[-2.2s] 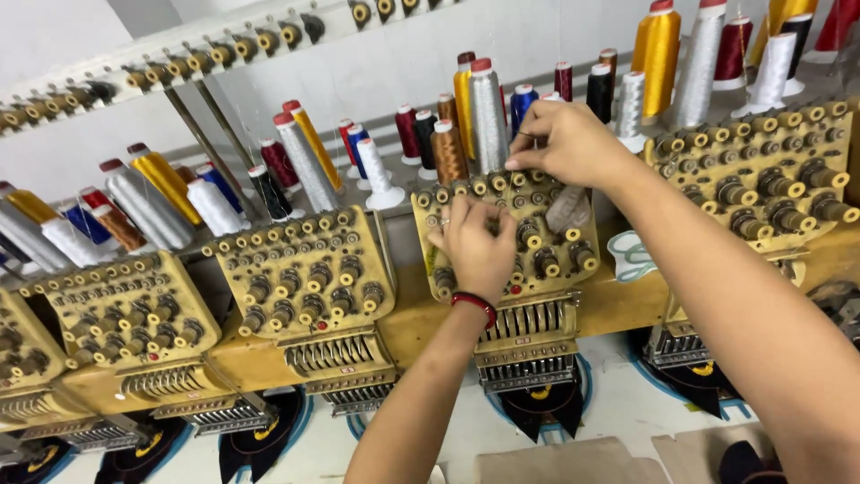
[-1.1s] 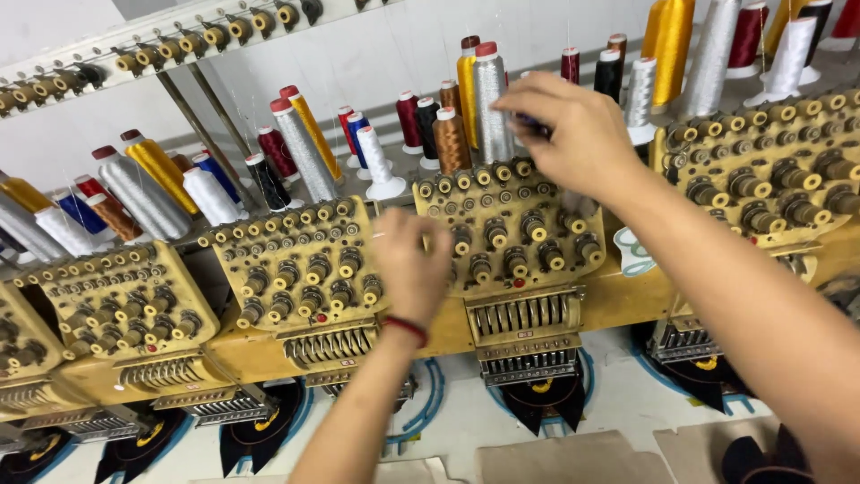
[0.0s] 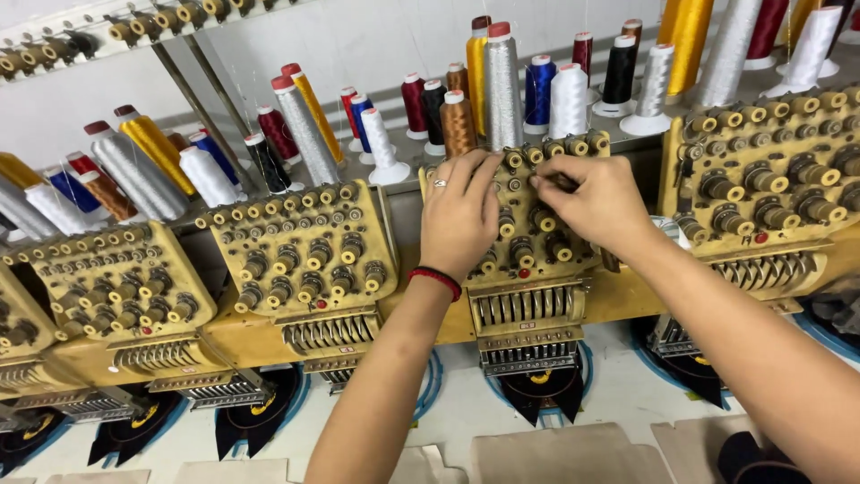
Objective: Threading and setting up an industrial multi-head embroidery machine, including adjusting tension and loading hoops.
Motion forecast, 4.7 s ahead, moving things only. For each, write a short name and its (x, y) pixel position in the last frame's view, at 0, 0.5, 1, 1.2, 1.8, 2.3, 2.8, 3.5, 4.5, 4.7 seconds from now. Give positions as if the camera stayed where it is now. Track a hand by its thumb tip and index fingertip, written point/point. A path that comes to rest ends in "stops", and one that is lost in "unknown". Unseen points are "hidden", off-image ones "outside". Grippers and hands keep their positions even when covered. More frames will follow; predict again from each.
black thread snips with brown tag: (567, 183) (565, 179) (560, 180) (559, 180) (559, 180) (553, 181) (553, 182) (545, 183) (572, 223) (546, 214)
thin strand of embroidery thread: (529, 179) (529, 179) (525, 179) (525, 180) (523, 179) (522, 177) (525, 177) (529, 177) (541, 226) (517, 217)
left hand: (488, 185)/(499, 157) (488, 185)/(500, 155) (485, 187)/(498, 155) (485, 188)/(498, 154) (484, 187)/(497, 155) (485, 187)/(498, 155) (501, 183)/(503, 177) (509, 176)/(510, 178) (577, 414)/(584, 421) (604, 442)/(611, 441)
right hand: (539, 182)/(532, 177) (542, 183)/(535, 176) (538, 180)/(530, 176) (537, 181)/(531, 178) (537, 180)/(530, 175) (537, 178)/(529, 174) (535, 181)/(531, 177) (536, 186)/(533, 171) (543, 221)/(543, 208) (522, 213)/(525, 205)

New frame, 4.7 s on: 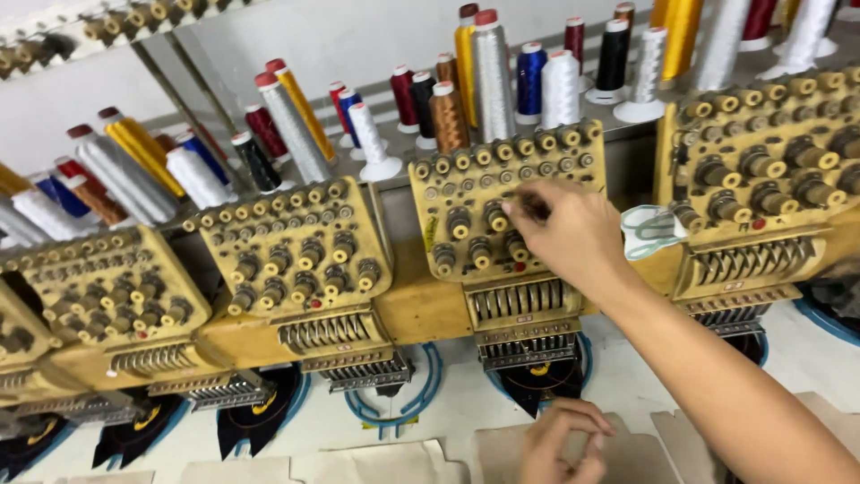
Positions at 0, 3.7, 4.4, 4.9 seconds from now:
black thread snips with brown tag: (535, 207) (559, 247) (574, 244) (575, 243)
thin strand of embroidery thread: (505, 211) (512, 226) (522, 217) (523, 217)
right hand: (510, 207)/(513, 198) (519, 242)/(513, 224) (532, 231)/(524, 214) (533, 231)/(523, 216)

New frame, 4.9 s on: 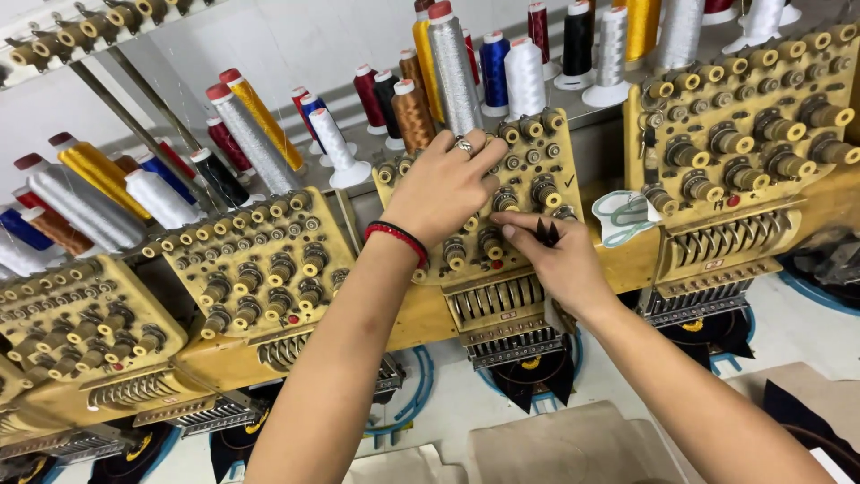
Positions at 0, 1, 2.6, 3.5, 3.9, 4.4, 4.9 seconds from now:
black thread snips with brown tag: (548, 238) (542, 277) (503, 305) (521, 301) (492, 284) (537, 250) (492, 243)
thin strand of embroidery thread: (493, 215) (503, 240) (469, 284) (480, 322) (487, 339) (478, 240) (466, 264)
left hand: (497, 173)/(489, 182) (479, 182)/(496, 180) outside (459, 360)/(468, 365) (514, 418)/(520, 419) (557, 471)/(563, 476) (515, 329)/(503, 293)
right hand: (505, 228)/(494, 214) (519, 270)/(505, 244) (485, 303)/(464, 279) (495, 298)/(495, 283) (471, 284)/(466, 279) (495, 243)/(478, 239) (476, 264)/(457, 259)

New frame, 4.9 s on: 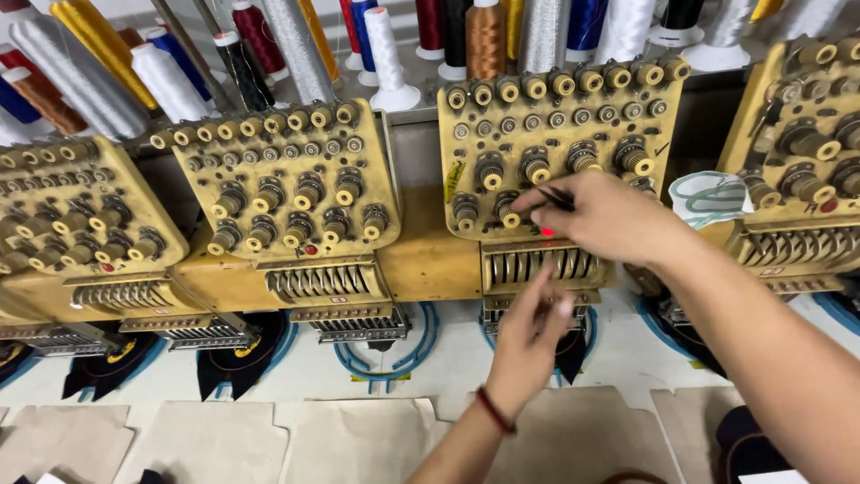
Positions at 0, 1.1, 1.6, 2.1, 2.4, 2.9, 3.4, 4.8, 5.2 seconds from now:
black thread snips with brown tag: (564, 202) (657, 204) (685, 366) (653, 226) (569, 152) (587, 145) (565, 155) (567, 273) (565, 295)
thin strand of embroidery thread: (524, 222) (577, 187) (609, 328) (598, 199) (542, 150) (558, 141) (538, 148) (528, 249) (537, 200)
left hand: (567, 302)/(553, 261) (580, 253)/(562, 194) (605, 317)/(600, 288) (570, 411)/(580, 396) (565, 398)/(574, 398) (561, 401)/(565, 404) (562, 408)/(567, 411) (564, 437)/(565, 442) (539, 420)/(548, 419)
right hand: (542, 222)/(516, 213) (610, 191)/(592, 191) (649, 367)/(632, 360) (608, 197)/(612, 172) (548, 139)/(562, 137) (568, 137)/(567, 135) (544, 136)/(544, 134) (529, 259)/(523, 248) (562, 215)/(537, 200)

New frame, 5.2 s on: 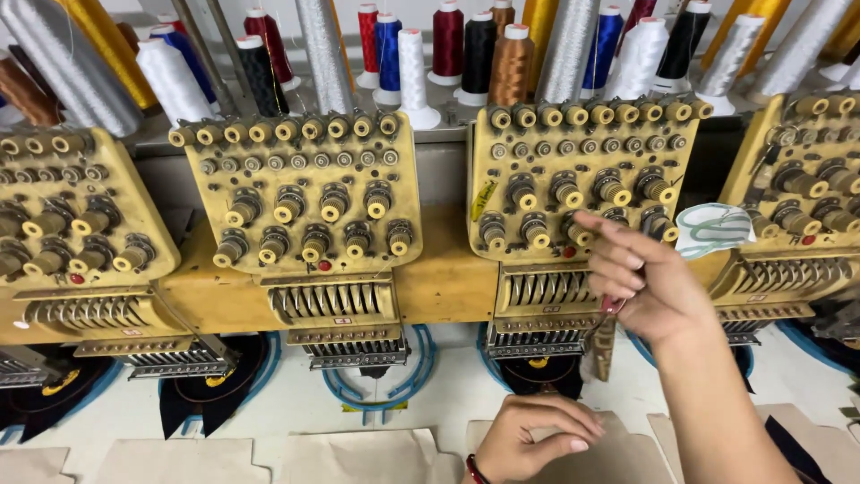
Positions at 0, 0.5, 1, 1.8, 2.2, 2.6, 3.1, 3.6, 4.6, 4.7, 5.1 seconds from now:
black thread snips with brown tag: (607, 312) (608, 303) (626, 270) (627, 330) (637, 328) (647, 327) (727, 459) (670, 325) (633, 281) stops
thin strand of embroidery thread: (578, 219) (586, 213) (563, 228) (574, 279) (571, 254) (586, 282) (584, 381) (598, 306) (595, 266) stops
left hand: (591, 438)/(599, 438) (586, 440)/(594, 439) (586, 441)/(593, 441) (555, 275)/(541, 275) (554, 251)/(549, 254) (567, 283)/(583, 274) (581, 392)/(585, 382) (577, 298)/(574, 325) (574, 303)/(571, 292) stops
right hand: (605, 234)/(576, 219) (614, 234)/(589, 211) (585, 261)/(565, 230) (606, 306)/(591, 289) (587, 297)/(574, 263) (611, 317)/(588, 292) (671, 450)/(670, 381) (615, 322)/(608, 310) (600, 269)/(599, 260) stops

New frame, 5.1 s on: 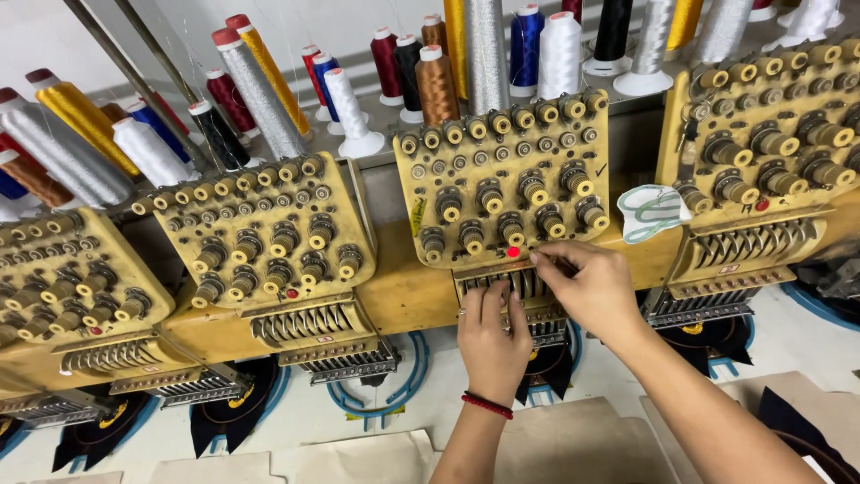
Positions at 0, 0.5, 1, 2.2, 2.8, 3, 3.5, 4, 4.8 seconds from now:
black thread snips with brown tag: (566, 268) (547, 272) (540, 277) (559, 343) (562, 337) (563, 338) (564, 338) (554, 335) (570, 312)
thin strand of embroidery thread: (529, 258) (523, 258) (521, 264) (530, 329) (532, 324) (535, 324) (538, 324) (532, 322) (534, 295)
left hand: (512, 296)/(508, 283) (518, 292)/(509, 276) (513, 278)/(512, 276) (518, 341)/(514, 328) (515, 330)/(520, 314) (516, 330)/(524, 312) (519, 331)/(523, 314) (515, 328)/(522, 321) (517, 294)/(513, 287)
right hand: (536, 259)/(536, 250) (529, 260)/(530, 252) (529, 271)/(531, 257) (545, 337)/(541, 324) (546, 331)/(539, 323) (547, 332)/(540, 324) (551, 332)/(546, 322) (546, 332)/(538, 324) (551, 297)/(539, 291)

